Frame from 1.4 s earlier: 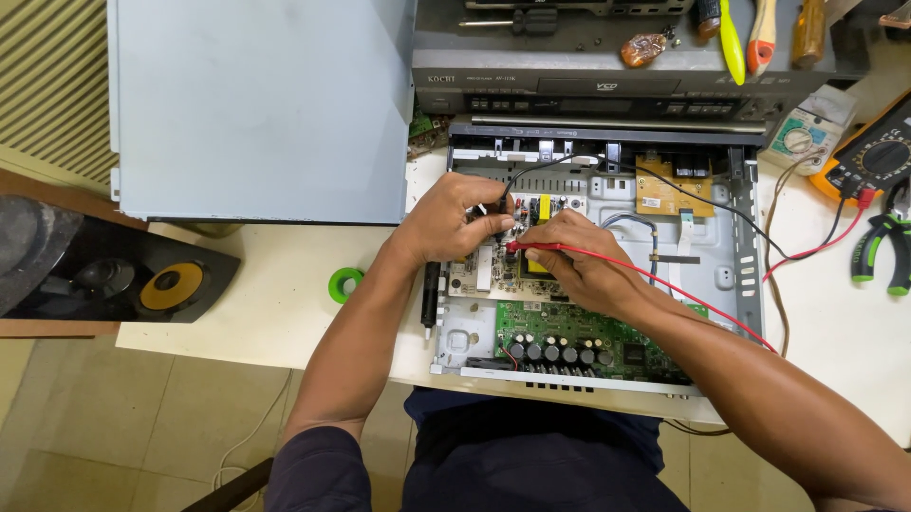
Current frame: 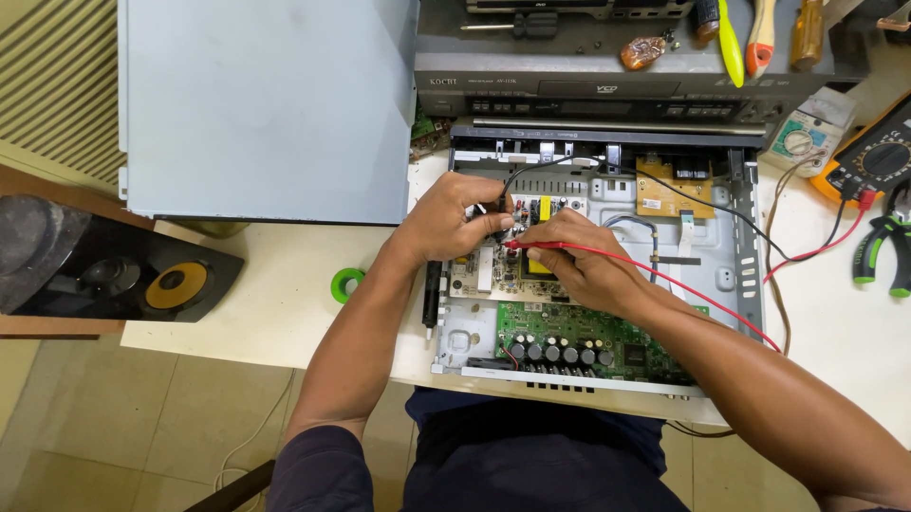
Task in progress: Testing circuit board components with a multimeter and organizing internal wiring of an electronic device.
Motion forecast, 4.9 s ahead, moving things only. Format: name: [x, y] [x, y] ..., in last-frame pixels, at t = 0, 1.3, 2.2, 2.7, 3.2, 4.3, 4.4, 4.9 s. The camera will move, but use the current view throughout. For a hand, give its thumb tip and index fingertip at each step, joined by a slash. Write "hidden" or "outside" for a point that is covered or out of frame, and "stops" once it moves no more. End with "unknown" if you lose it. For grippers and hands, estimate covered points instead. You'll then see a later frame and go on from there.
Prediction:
red multimeter probe with red lead: [518, 245] [519, 246] [518, 246] [519, 247] [541, 246] [519, 255] stops

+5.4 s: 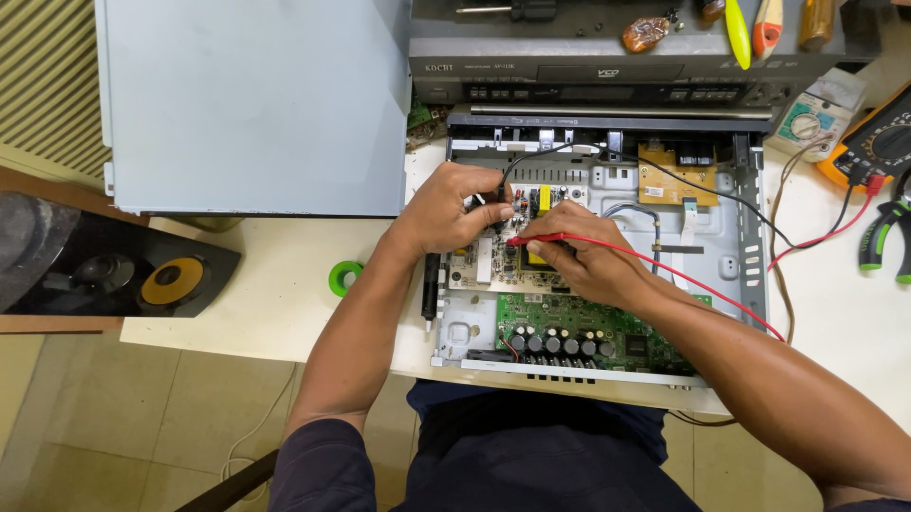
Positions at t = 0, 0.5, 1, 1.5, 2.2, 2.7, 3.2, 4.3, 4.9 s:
red multimeter probe with red lead: [524, 240] [524, 241] [522, 243] [524, 244] [545, 251] [551, 236] [602, 224] [572, 218] [571, 218]
black multimeter probe with black lead: [500, 196] [499, 197] [501, 198] [501, 198] [499, 200] [509, 210] [531, 209] [521, 199] [521, 196]
left hand: [516, 203]/[504, 212] [517, 203]/[505, 212] [516, 203]/[506, 212] [517, 204]/[507, 212] [520, 208]/[513, 212] [531, 223]/[533, 223] [535, 203]/[545, 206] [534, 198]/[538, 203] [533, 197]/[535, 202]
right hand: [530, 243]/[519, 238] [532, 241]/[521, 239] [530, 245]/[517, 240] [531, 246]/[520, 242] [548, 247]/[536, 249] [560, 233]/[549, 233] [610, 218]/[601, 216] [577, 213]/[570, 211] [572, 218]/[563, 212]

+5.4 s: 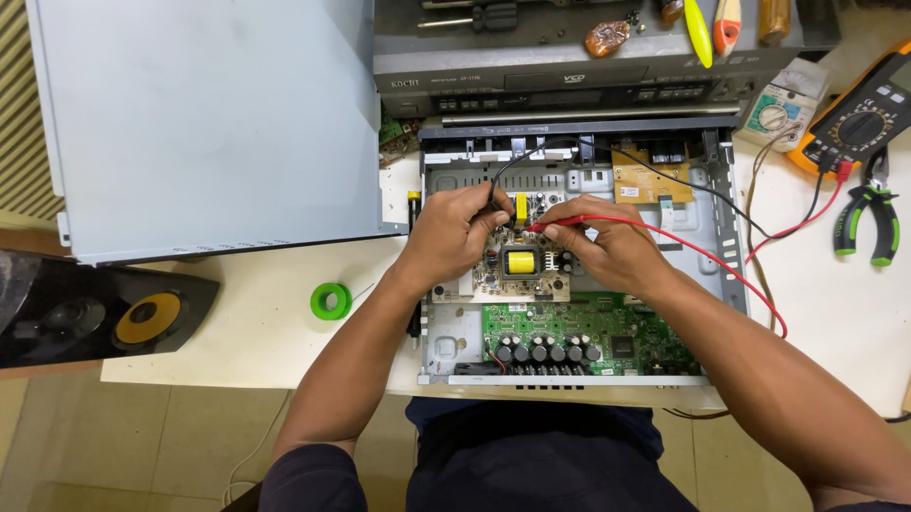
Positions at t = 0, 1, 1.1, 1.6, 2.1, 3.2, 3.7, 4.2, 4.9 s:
red multimeter probe with red lead: [545, 226] [545, 226] [546, 226] [562, 220] [703, 332] hidden hidden hidden hidden
black multimeter probe with black lead: [494, 208] [491, 207] [492, 206] [494, 216] [700, 355] hidden hidden hidden hidden
left hand: [507, 209]/[508, 214] [507, 207]/[507, 215] [507, 208]/[508, 215] [509, 217]/[511, 216] [661, 383]/[661, 372] [651, 473]/[675, 447] [639, 484]/[667, 461] [643, 487]/[667, 416] [637, 373]/[624, 356]
right hand: [549, 224]/[538, 221] [548, 223]/[537, 220] [548, 223]/[537, 220] [553, 213]/[550, 219] [710, 328]/[653, 306] [820, 434]/[800, 431] [677, 411]/[692, 391] [702, 466]/[673, 473] [628, 372]/[604, 335]

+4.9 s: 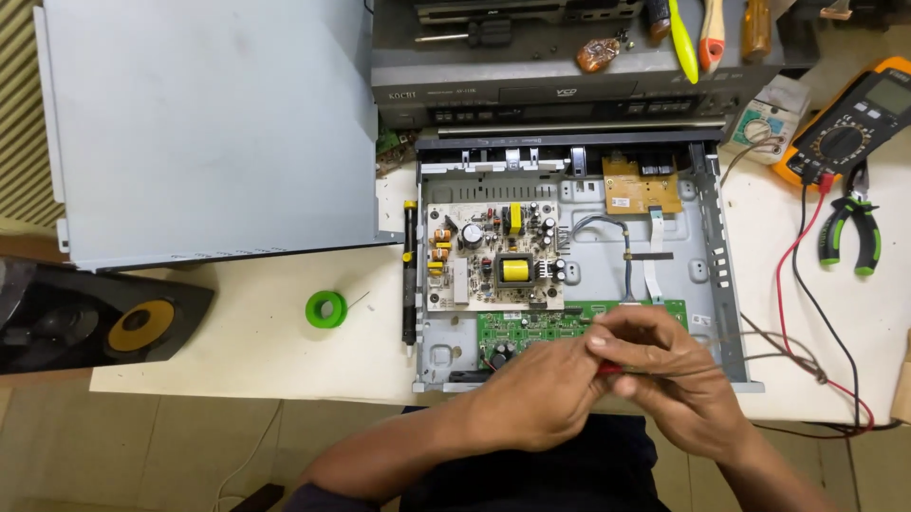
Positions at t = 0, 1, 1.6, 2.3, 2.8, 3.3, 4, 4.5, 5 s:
small red probe with brown lead: [609, 368] [493, 210] [493, 219] [503, 224] [529, 230] [526, 228] [527, 231] [528, 233] [536, 231]
left hand: [632, 382]/[618, 365] [492, 209]/[491, 208] [490, 221]/[494, 221] [498, 224]/[508, 222] [523, 237]/[532, 230] [521, 238]/[531, 232] [522, 236]/[532, 230] [524, 238]/[534, 232] [529, 239]/[536, 237]
right hand: [623, 381]/[598, 344] [543, 231]/[550, 228] [536, 232]/[544, 237] [552, 226]/[555, 228] [539, 231]/[547, 232] [540, 228]/[548, 226] [540, 228]/[544, 225] [542, 229]/[542, 227] [547, 224]/[545, 219]

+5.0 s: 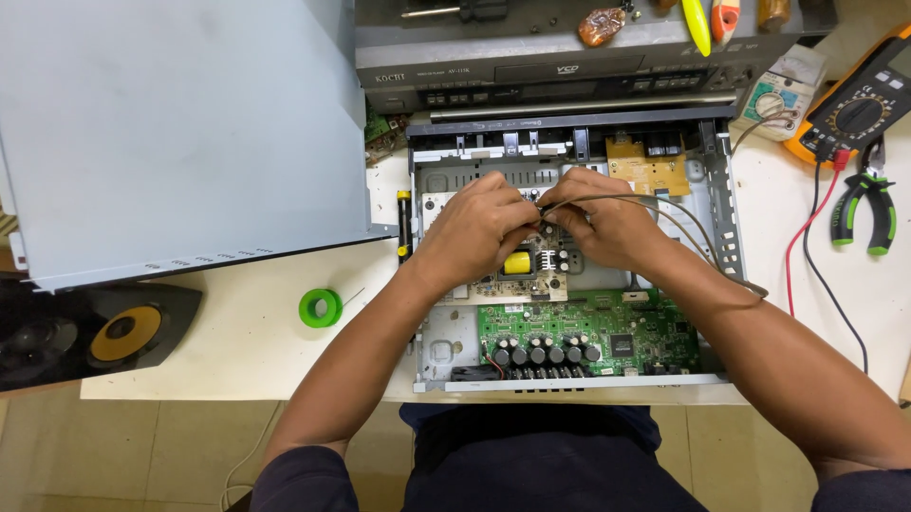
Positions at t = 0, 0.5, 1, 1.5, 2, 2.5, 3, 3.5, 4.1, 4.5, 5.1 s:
small red probe with brown lead: [537, 218] [535, 221] [535, 222] [537, 221] [540, 224] [539, 232] [556, 209] [549, 197] [542, 207] [537, 178] [539, 181]
left hand: [530, 226]/[537, 223] [530, 226]/[536, 225] [533, 224]/[536, 224] [536, 221]/[533, 226] [532, 231]/[536, 227] [534, 231]/[541, 225] outside/[675, 510] unknown
right hand: [548, 209]/[546, 204] [543, 216]/[540, 210] [543, 217]/[541, 212] [544, 218]/[542, 215] [548, 216]/[543, 213] [547, 232]/[539, 223] [558, 208]/[563, 207] [556, 201]/[555, 191] [556, 194]/[555, 186] [564, 190]/[560, 189] [560, 188]/[555, 186]

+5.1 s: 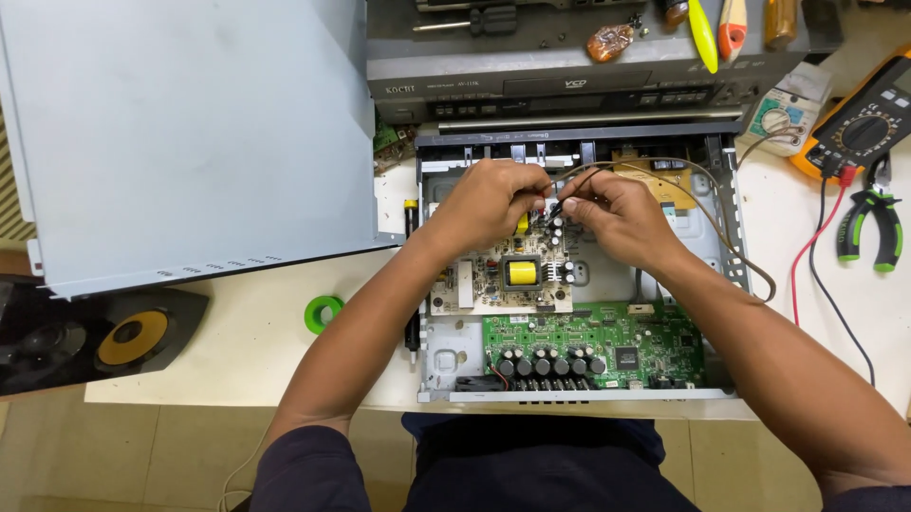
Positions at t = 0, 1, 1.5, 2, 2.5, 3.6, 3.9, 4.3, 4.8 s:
right hand: [566, 198]/[561, 196] [566, 197]/[560, 194] [567, 198]/[560, 195] [567, 197]/[560, 194] [566, 199]/[560, 194] [555, 210]/[553, 212] stops

